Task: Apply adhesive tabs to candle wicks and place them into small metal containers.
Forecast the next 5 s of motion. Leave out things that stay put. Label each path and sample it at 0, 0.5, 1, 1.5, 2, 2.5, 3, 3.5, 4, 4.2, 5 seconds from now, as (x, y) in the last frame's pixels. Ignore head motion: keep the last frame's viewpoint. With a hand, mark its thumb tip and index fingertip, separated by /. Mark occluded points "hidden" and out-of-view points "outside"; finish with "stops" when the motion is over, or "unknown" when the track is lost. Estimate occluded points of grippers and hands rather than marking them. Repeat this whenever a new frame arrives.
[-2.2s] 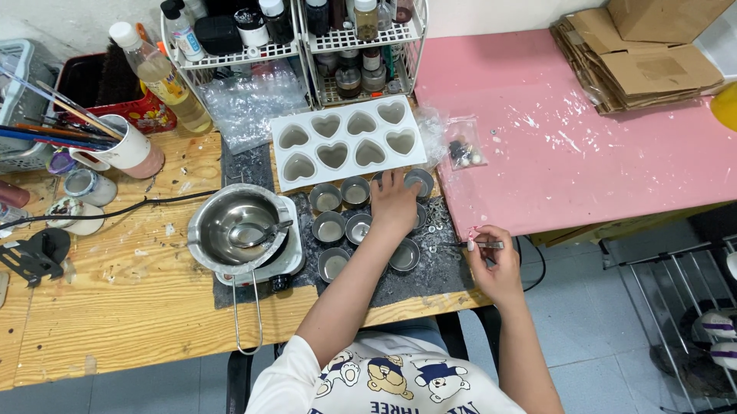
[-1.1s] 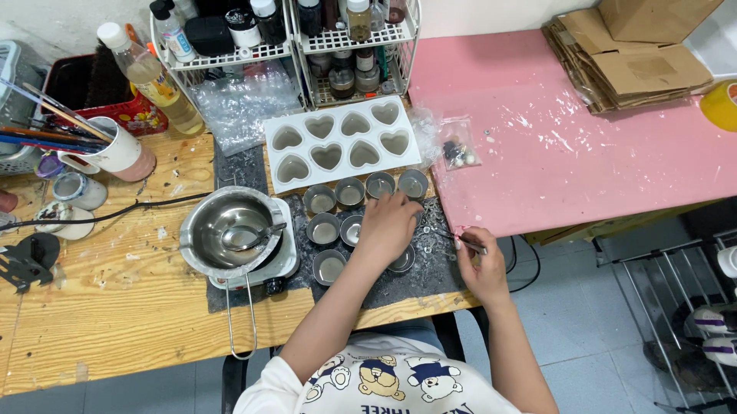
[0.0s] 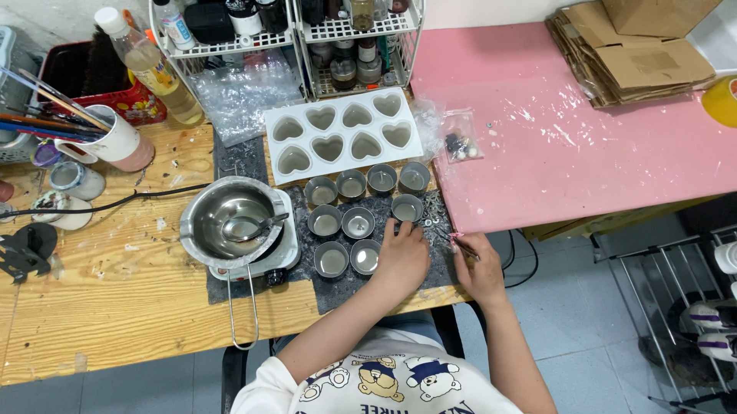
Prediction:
metal tweezers: (461, 245) (464, 240) (472, 238) (488, 246) (467, 266) (472, 267) (475, 257) (468, 263) (456, 265) (455, 265) (450, 268)
short wick with metal tab: hidden hidden hidden (447, 233) (426, 237) (419, 234) (420, 238) (410, 240) (405, 245) stops
left hand: (424, 256)/(419, 248) (426, 258)/(420, 248) (427, 257)/(419, 252) (439, 244)/(437, 221) (415, 238)/(422, 229) (415, 245)/(420, 225) (413, 251)/(418, 234) (400, 248)/(405, 236) (395, 250)/(400, 238) stops
right hand: (455, 248)/(461, 235) (463, 243)/(476, 232) (464, 240)/(476, 230) (487, 242)/(506, 238) (463, 267)/(479, 263) (468, 269)/(486, 262) (478, 257)/(506, 251) (465, 266)/(490, 254) (456, 268)/(479, 258) (454, 268)/(478, 258) (448, 272)/(467, 263)

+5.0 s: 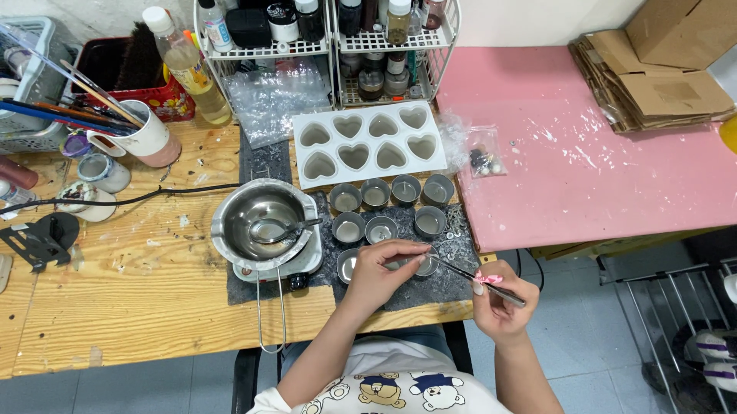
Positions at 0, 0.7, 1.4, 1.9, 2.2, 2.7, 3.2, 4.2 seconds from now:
left hand: (418, 261)/(426, 248) (418, 266)/(425, 255) (417, 266)/(427, 257) (418, 265)/(427, 255) (418, 266)/(427, 255) (417, 269)/(425, 259) (420, 276)/(424, 259) (379, 307)/(377, 287)
right hand: (474, 283)/(495, 276) (474, 287)/(495, 280) (479, 287)/(499, 281) (478, 290)/(491, 284) (476, 288)/(488, 283) (474, 291)/(490, 286) (473, 296)/(486, 297) (468, 285)/(487, 283)

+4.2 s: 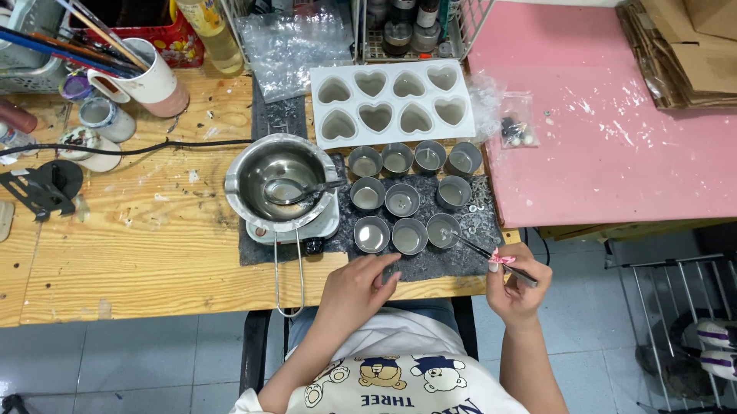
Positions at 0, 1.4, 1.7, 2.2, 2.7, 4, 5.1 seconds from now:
metal tweezers: (497, 259) (468, 246) (468, 246) (468, 248) (471, 249) (469, 243) (467, 244)
left hand: (398, 278)/(397, 258) (435, 282)/(441, 248) (435, 281)/(442, 248) (433, 256)/(440, 223) stops
right hand: (491, 262)/(514, 260) (466, 252)/(477, 244) (466, 252)/(475, 244) (465, 253)/(476, 245) (465, 252)/(477, 244) (463, 249)/(470, 235) (461, 250)/(468, 230)

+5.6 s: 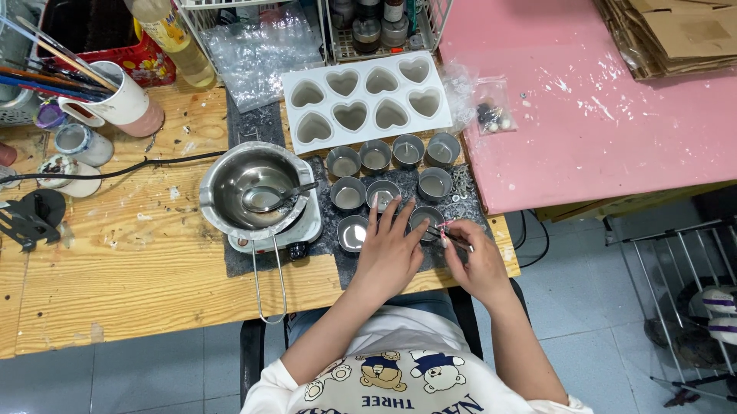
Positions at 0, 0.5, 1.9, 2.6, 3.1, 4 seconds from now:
metal tweezers: (450, 238) (474, 240) (516, 238) (507, 224) (504, 211) (501, 207)
left hand: (417, 249)/(424, 222) (416, 248)/(423, 222) (417, 248)/(426, 217) (432, 253)/(436, 234) (467, 267)/(468, 240) (467, 263)/(454, 223)
right hand: (446, 244)/(454, 225) (469, 245)/(484, 228) (508, 236)/(529, 225) (503, 224)/(517, 213) (495, 212)/(507, 201) (497, 206)/(518, 196)

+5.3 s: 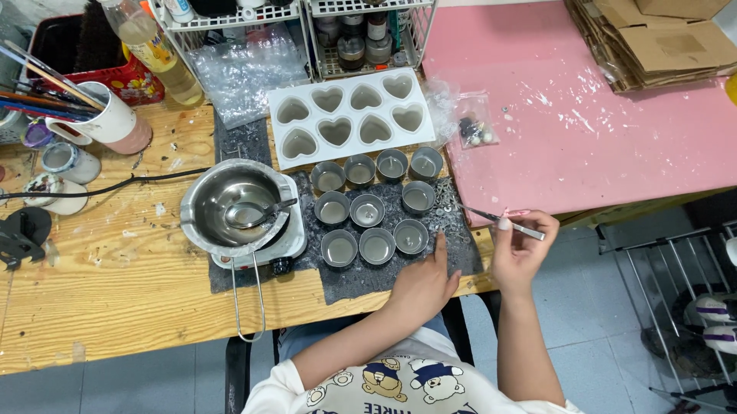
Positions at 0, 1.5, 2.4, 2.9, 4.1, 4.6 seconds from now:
metal tweezers: (503, 222) (510, 280) (451, 285) (444, 275) (444, 258) (442, 259)
short wick with metal tab: (461, 205) (399, 260) (391, 265) (386, 258) (388, 245) (386, 246)
left hand: (458, 275)/(438, 234) (392, 265)/(401, 252) (383, 268)/(393, 256) (379, 260)/(389, 250) (382, 255)/(385, 239) (383, 254)/(384, 239)
right hand: (504, 221)/(527, 215) (496, 277)/(496, 266) (450, 284)/(463, 272) (440, 277)/(449, 262) (440, 262)/(448, 246) (437, 264)/(439, 248)

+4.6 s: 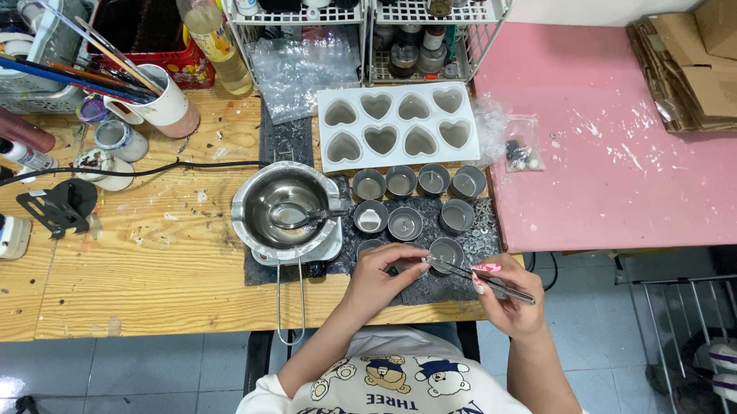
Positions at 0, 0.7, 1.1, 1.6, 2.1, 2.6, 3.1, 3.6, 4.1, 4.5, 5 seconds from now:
metal tweezers: (484, 281) (481, 281) (481, 283) (464, 270) (447, 269) (443, 271) (444, 272) (445, 273) (445, 273) (450, 275) (514, 273)
left hand: (424, 268)/(427, 253) (422, 267)/(426, 253) (422, 270)/(427, 255) (393, 268)/(398, 251) (404, 295)/(407, 252) (407, 296)/(410, 251) stops
right hand: (476, 284)/(482, 269) (475, 283)/(482, 271) (476, 285)/(482, 272) (458, 272)/(460, 262) (440, 270)/(444, 260) (437, 272)/(439, 261) (437, 272)/(443, 260) (439, 272)/(445, 261) (439, 272)/(446, 260) (444, 275)/(452, 263) (504, 272)/(527, 262)

